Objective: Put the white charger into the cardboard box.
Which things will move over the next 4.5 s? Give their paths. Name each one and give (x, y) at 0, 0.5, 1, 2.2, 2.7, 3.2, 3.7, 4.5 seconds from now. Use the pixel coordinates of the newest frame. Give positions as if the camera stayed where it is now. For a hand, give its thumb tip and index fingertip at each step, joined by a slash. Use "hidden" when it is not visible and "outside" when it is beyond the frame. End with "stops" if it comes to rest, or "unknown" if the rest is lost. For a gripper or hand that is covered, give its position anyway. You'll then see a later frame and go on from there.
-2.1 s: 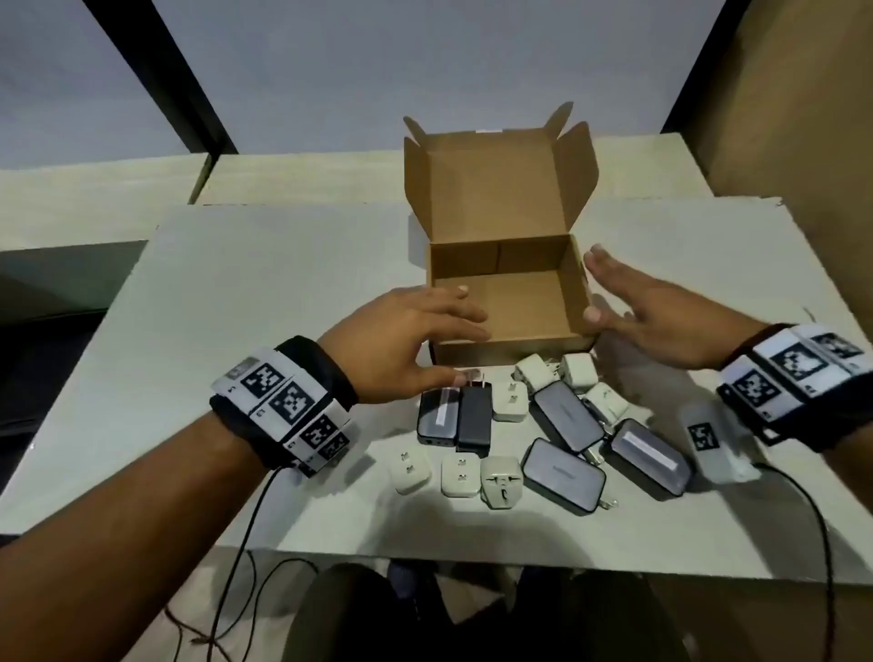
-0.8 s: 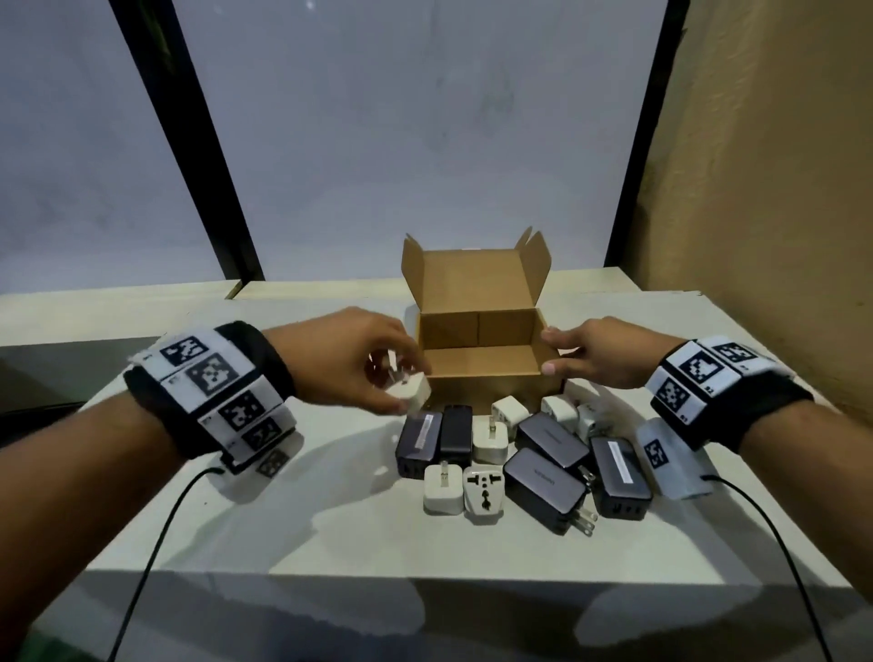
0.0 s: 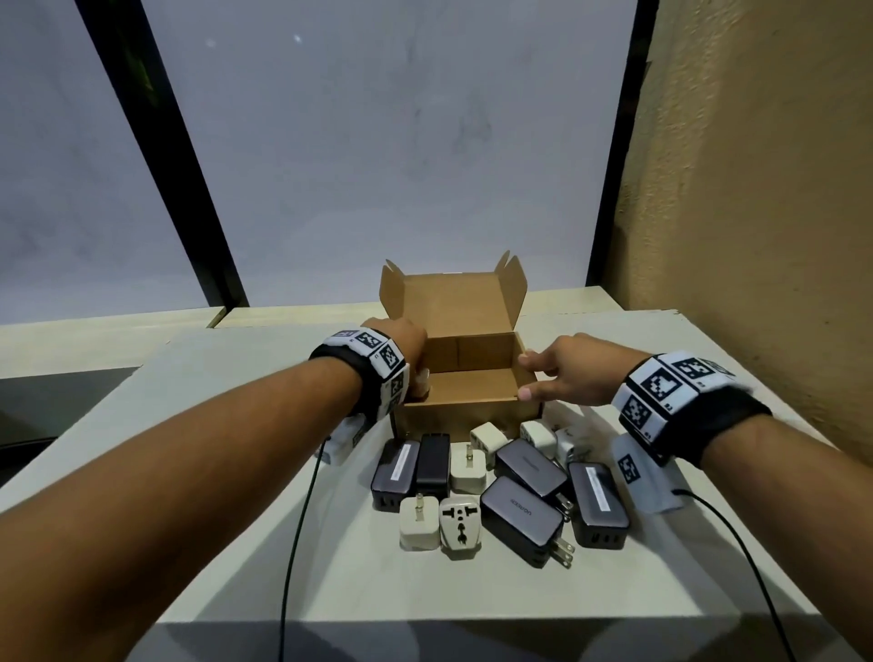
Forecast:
white charger: (468, 468) (468, 468) (468, 468) (446, 345) (447, 370) (447, 377) (444, 374) (443, 368)
left hand: (424, 380)/(402, 374) (422, 370)/(406, 364) (426, 367)/(409, 356) (463, 351)/(465, 342) (454, 375)/(449, 360) (455, 380)/(453, 360) (448, 369)/(455, 357) (508, 446)/(510, 435)

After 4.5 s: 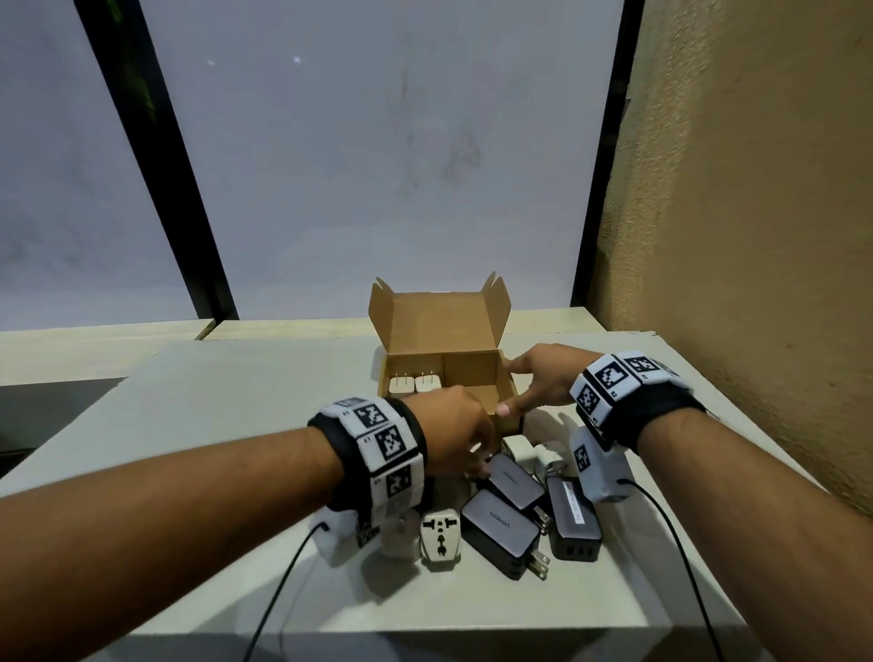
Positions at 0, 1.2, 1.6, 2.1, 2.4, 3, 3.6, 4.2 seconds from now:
white charger: (477, 457) (456, 369) (462, 394) (458, 397) (455, 394) (454, 390) stops
left hand: (488, 460)/(491, 450) (450, 381)/(468, 361) (463, 392)/(462, 384) (454, 390)/(465, 383) (457, 394)/(463, 391) (457, 387)/(467, 382) (501, 450)/(542, 444) (513, 463)/(523, 452)

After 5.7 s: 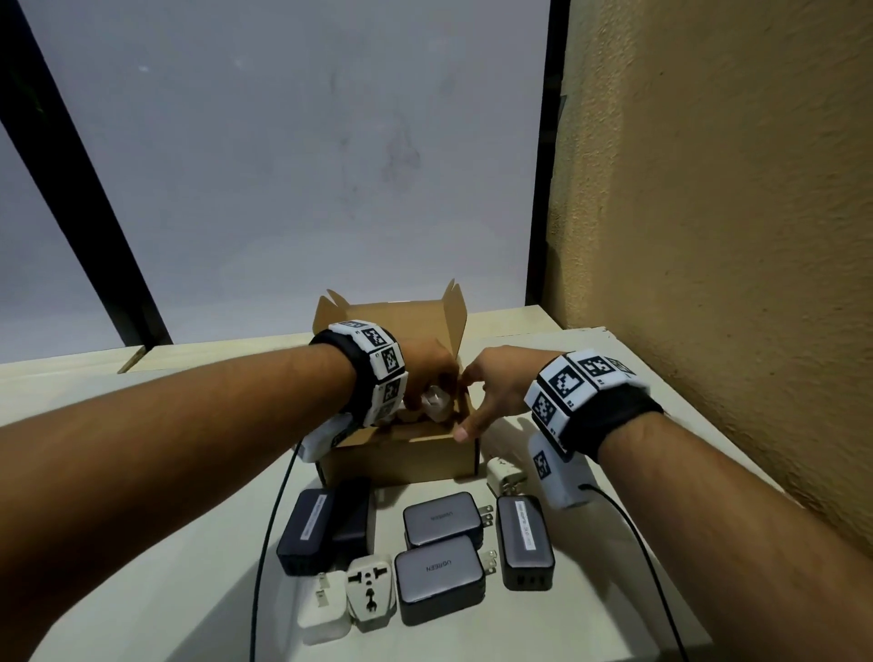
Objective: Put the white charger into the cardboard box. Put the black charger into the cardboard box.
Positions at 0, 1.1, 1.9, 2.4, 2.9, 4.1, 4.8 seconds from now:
black charger with label: hidden hidden (305, 533) (286, 528) (277, 419) (351, 422) (336, 436)
left hand: (423, 406)/(452, 387) (421, 409)/(449, 406) (306, 551)/(342, 463) (282, 578)/(314, 485) (286, 463)/(303, 383) (349, 441)/(353, 406) (371, 456)/(385, 421)
right hand: (452, 434)/(460, 386) (451, 437)/(461, 381) (436, 426)/(452, 376) (430, 431)/(473, 401) (427, 435)/(475, 411) stops

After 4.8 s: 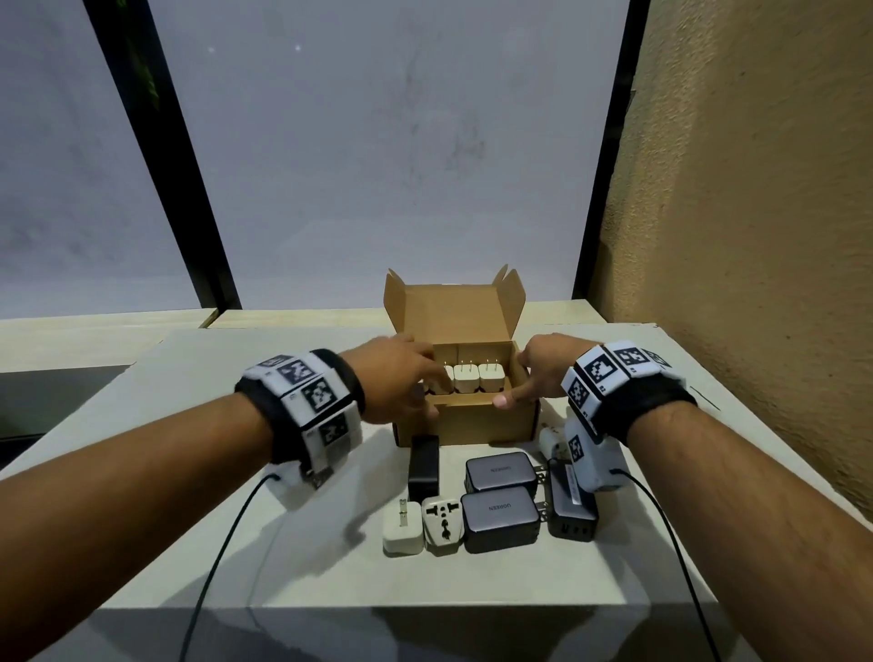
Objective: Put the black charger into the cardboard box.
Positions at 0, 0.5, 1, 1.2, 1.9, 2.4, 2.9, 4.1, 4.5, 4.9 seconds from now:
black charger: (424, 467) (416, 466) (448, 371) (456, 371) (437, 389) (436, 391) (433, 390) (437, 398) stops
black charger: (501, 519) (501, 519) (501, 519) (501, 519) (501, 519) (501, 519) (501, 519) (508, 527) (510, 482) (462, 349)
left hand: (442, 412)/(452, 385) (427, 495)/(441, 443) (463, 392)/(457, 336) (473, 389)/(463, 343) (442, 408)/(451, 376) (442, 411)/(449, 393) (437, 408)/(448, 396) (482, 552)/(566, 490) (503, 512)/(565, 441) (477, 386)/(471, 329)
right hand: (489, 400)/(533, 386) (493, 396)/(521, 357) (495, 395)/(514, 337) (495, 396)/(517, 337) (491, 396)/(515, 342) stops

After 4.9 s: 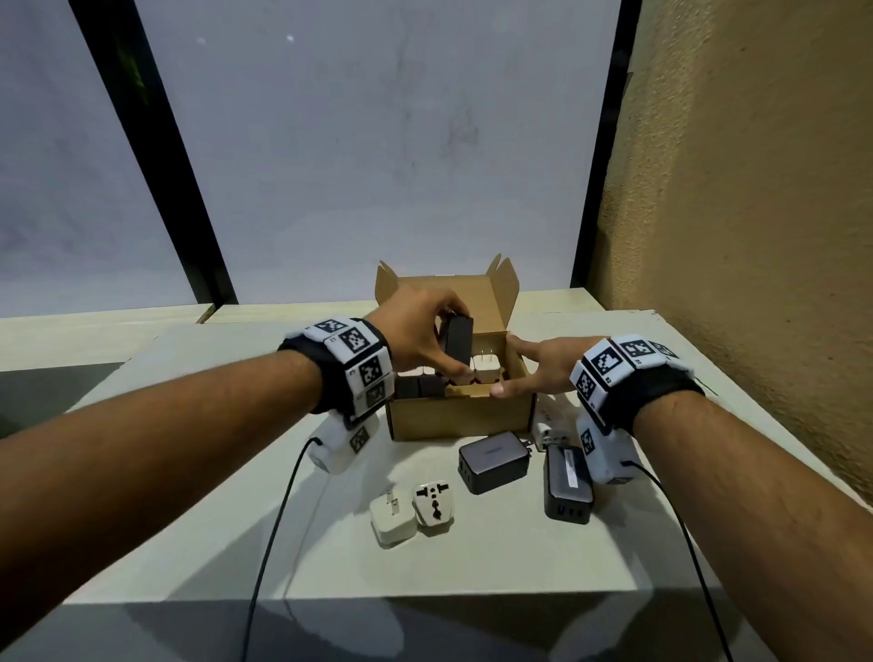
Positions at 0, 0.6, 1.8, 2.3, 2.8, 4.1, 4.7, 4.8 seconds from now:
black charger: (456, 338) (463, 368) (457, 383) hidden hidden hidden hidden hidden
black charger: (492, 461) (492, 461) (492, 461) (493, 465) (502, 462) (484, 375) stops
left hand: (471, 375)/(465, 318) (476, 395)/(466, 356) (464, 396)/(448, 378) (464, 480)/(520, 455) (481, 463)/(547, 448) (490, 396)/(489, 358) (478, 391)/(488, 363) (479, 388)/(486, 367)

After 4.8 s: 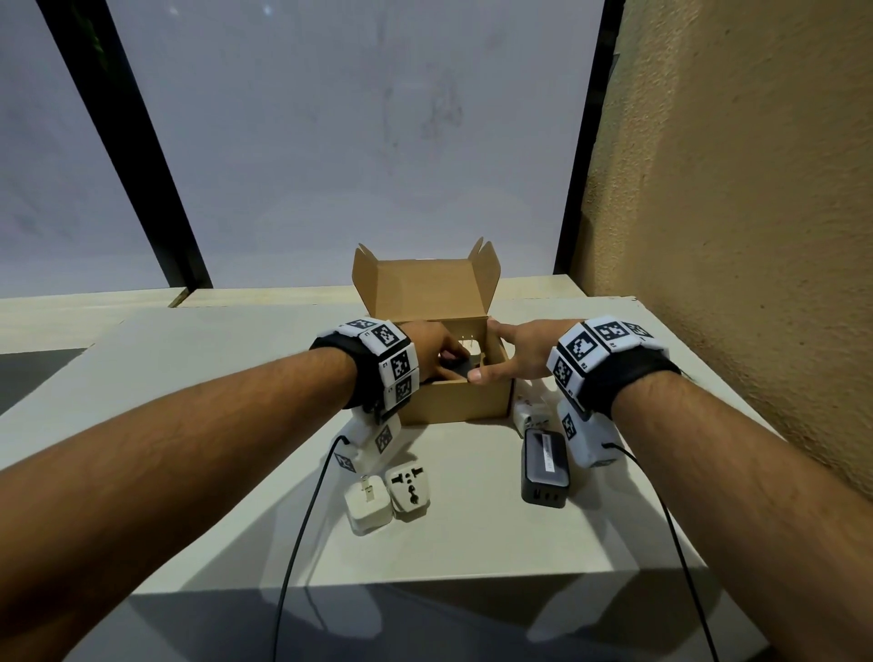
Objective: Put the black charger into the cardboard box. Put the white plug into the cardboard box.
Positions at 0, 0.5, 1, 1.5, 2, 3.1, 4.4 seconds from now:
black charger with label: (546, 467) (546, 467) (545, 474) (509, 445) (474, 316) (485, 353) (484, 365)
left hand: (458, 373)/(466, 353) (491, 398)/(492, 378) (544, 507)/(561, 451) (501, 486)/(539, 409) (482, 356)/(484, 283) (485, 373)/(485, 358) (383, 521)/(395, 459)
right hand: (469, 372)/(492, 316) (481, 372)/(495, 316) (471, 371)/(492, 317) (503, 371)/(496, 314) (471, 377)/(489, 320) (466, 378)/(490, 334) (465, 374)/(489, 321)

